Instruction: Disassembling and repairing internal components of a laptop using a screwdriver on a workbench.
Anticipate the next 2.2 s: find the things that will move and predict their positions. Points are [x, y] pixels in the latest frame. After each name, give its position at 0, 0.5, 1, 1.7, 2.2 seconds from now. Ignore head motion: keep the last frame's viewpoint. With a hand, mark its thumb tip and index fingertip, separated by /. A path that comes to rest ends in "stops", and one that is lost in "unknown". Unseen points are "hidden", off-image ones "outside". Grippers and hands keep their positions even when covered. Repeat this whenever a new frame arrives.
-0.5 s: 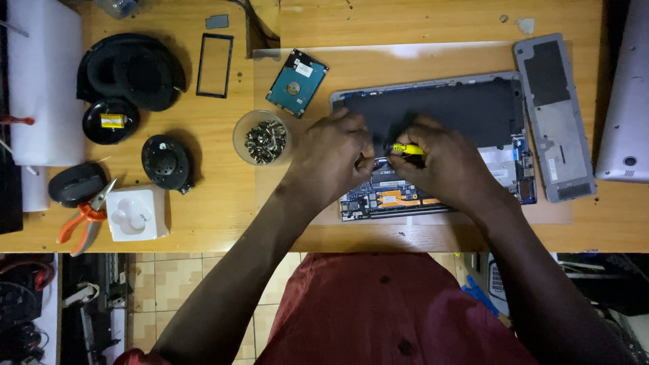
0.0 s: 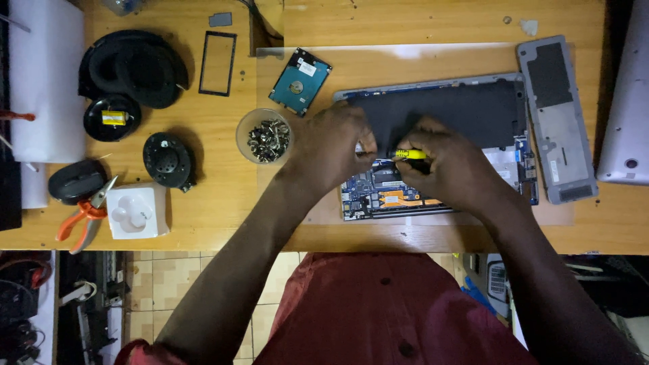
yellow-handled screwdriver: [408, 154] [401, 162] [472, 148] [425, 159] [418, 160]
left hand: [375, 154]/[365, 145] [376, 152]/[367, 142] [376, 163]/[373, 149] [376, 155]/[378, 135] [378, 162]/[376, 147]
right hand: [396, 165]/[399, 150] [397, 169]/[392, 158] [496, 115]/[455, 136] [401, 152]/[412, 140] [399, 162]/[404, 144]

